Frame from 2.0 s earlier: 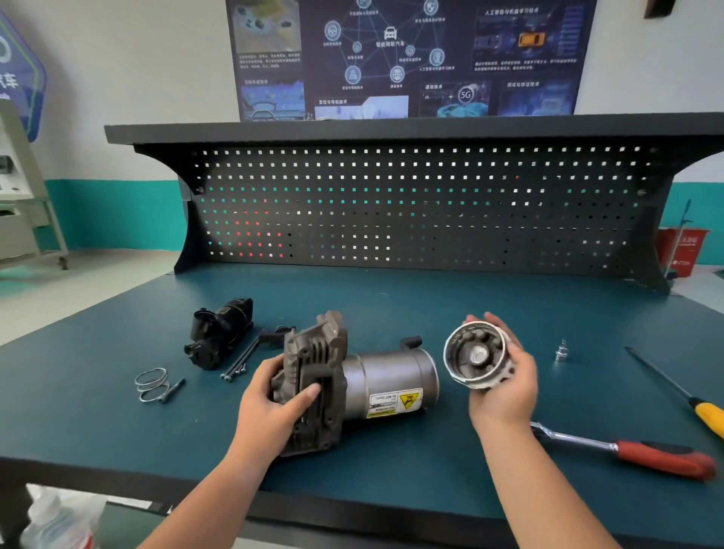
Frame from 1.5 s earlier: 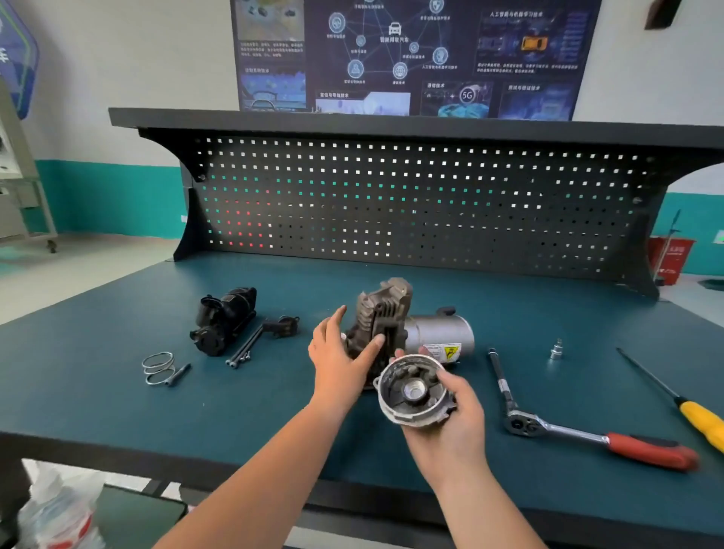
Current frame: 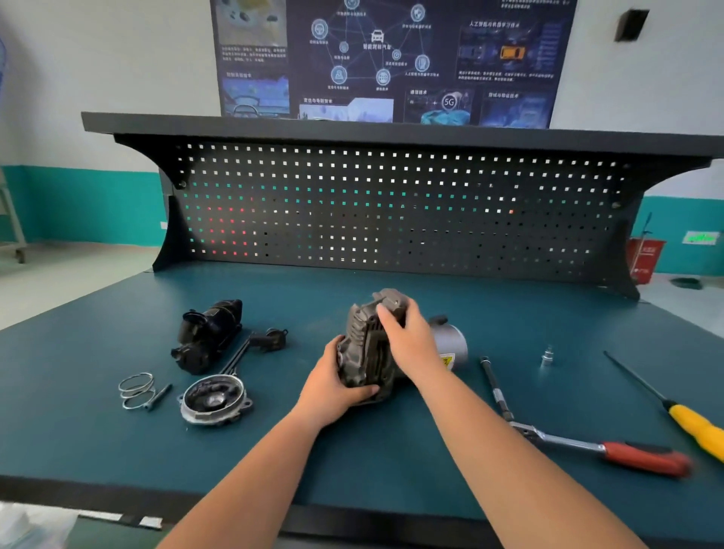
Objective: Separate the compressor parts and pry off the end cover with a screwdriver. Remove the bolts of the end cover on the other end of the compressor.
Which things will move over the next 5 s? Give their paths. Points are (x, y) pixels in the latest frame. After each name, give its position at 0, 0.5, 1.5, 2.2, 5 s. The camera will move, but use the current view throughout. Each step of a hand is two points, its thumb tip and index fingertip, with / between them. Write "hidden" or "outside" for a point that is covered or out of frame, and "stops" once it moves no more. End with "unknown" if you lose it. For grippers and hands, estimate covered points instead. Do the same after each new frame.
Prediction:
compressor body with silver cylinder: (390, 348) (384, 379) (368, 371) (378, 366) (378, 366)
red-handled ratchet wrench: (597, 448) (597, 448) (597, 448) (606, 454) (685, 531)
socket extension bar: (496, 388) (496, 388) hidden (497, 393) (579, 380)
left hand: (380, 391)/(345, 337) (364, 404)/(323, 344) (355, 392)/(339, 352) (393, 485)/(387, 447) (350, 435)/(349, 445)
right hand: (377, 307)/(384, 297) (369, 304)/(380, 320) (407, 335)/(404, 317) (509, 442)/(531, 445) (694, 423)/(635, 415)

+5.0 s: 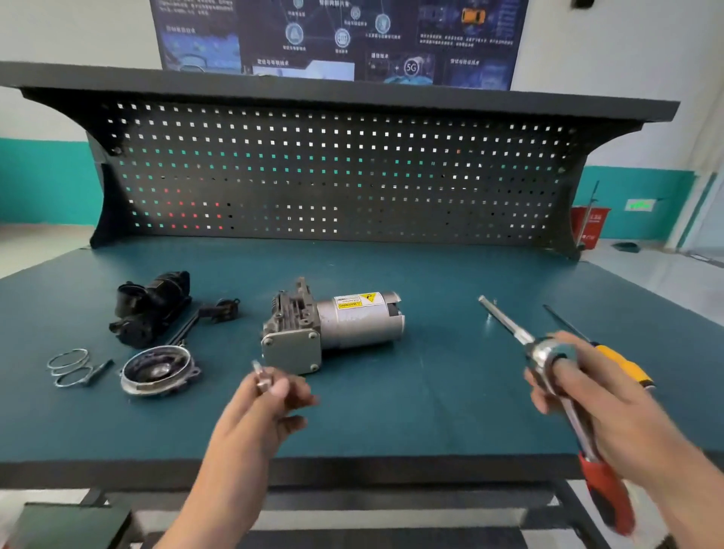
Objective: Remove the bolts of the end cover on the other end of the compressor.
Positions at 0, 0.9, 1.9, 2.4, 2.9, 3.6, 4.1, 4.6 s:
red-handled ratchet wrench: (584, 439) (503, 349) (418, 545) outside hidden hidden outside outside
socket extension bar: (506, 320) (457, 314) (455, 322) stops
silver bit socket: (261, 377) (325, 397) (337, 445) (348, 492) hidden hidden (301, 502) (305, 517)
left hand: (287, 386)/(288, 395) (332, 387)/(330, 404) unknown
right hand: (593, 346)/(551, 347) (449, 340)/(460, 344) (398, 429)/(358, 483) outside/(343, 525) unknown

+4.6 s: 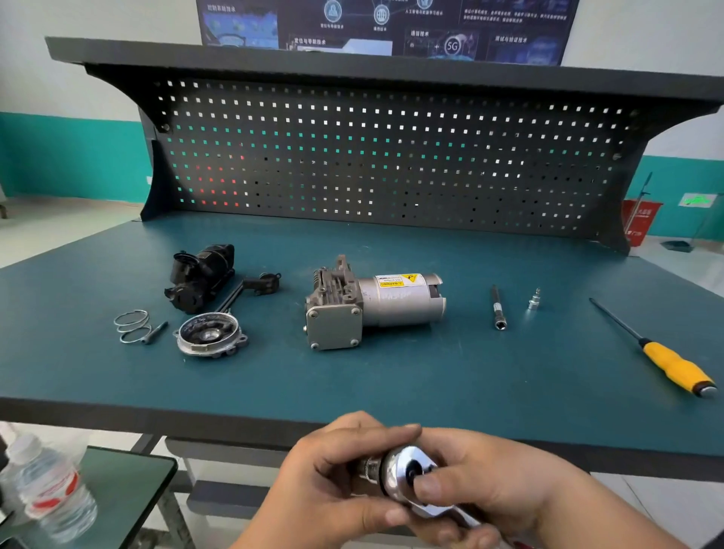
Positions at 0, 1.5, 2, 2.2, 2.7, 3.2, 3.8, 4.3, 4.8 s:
red-handled ratchet wrench: (469, 523) (454, 488) (448, 485) (450, 478) (441, 478) (419, 404) (392, 342) (387, 343) (395, 341)
silver bit socket: (366, 471) (364, 407) (372, 417) (374, 413) hidden hidden (317, 329) stops
left hand: (423, 520)/(426, 429) (411, 432)/(392, 405) (428, 457)/(404, 413) (425, 455)/(405, 407) (391, 442)/(394, 390) (352, 407)/(351, 360) (322, 330)/(321, 297) (317, 324)/(320, 292) (338, 333)/(330, 275)
right hand: (403, 480)/(340, 457) (411, 415)/(422, 481) (396, 423)/(423, 470) (419, 401)/(404, 479) (404, 430)/(387, 435) (342, 406)/(359, 398) (328, 353)/(334, 353) (323, 347)/(328, 348) (319, 345)/(329, 345)

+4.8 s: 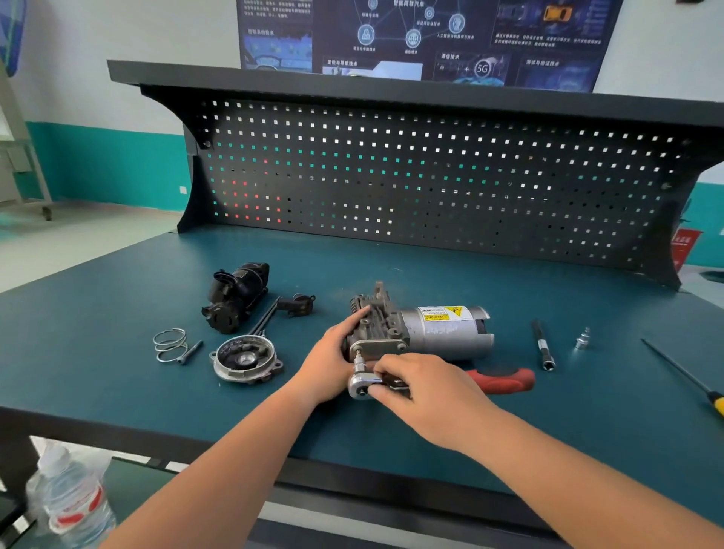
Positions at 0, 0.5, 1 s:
red-handled ratchet wrench: (446, 384) (475, 355) (446, 337)
silver bit socket: (359, 363) (379, 377) hidden
left hand: (377, 365)/(371, 304) (391, 371)/(384, 308) (378, 379)/(374, 343)
right hand: (365, 383)/(373, 383) (386, 401)/(389, 393) (389, 392)/(400, 380)

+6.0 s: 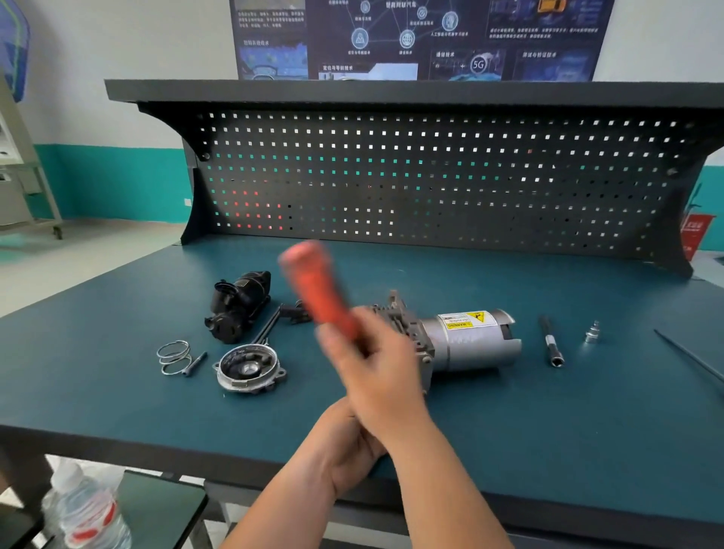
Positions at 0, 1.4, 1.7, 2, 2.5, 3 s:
red-handled ratchet wrench: (353, 340) (319, 372) (418, 344) (438, 343) (426, 348) (311, 374)
right hand: (295, 357)/(301, 365) (273, 369)/(302, 372) (415, 327)/(394, 338) (456, 312)/(424, 331) (440, 332)/(410, 336) (266, 375)/(283, 384)

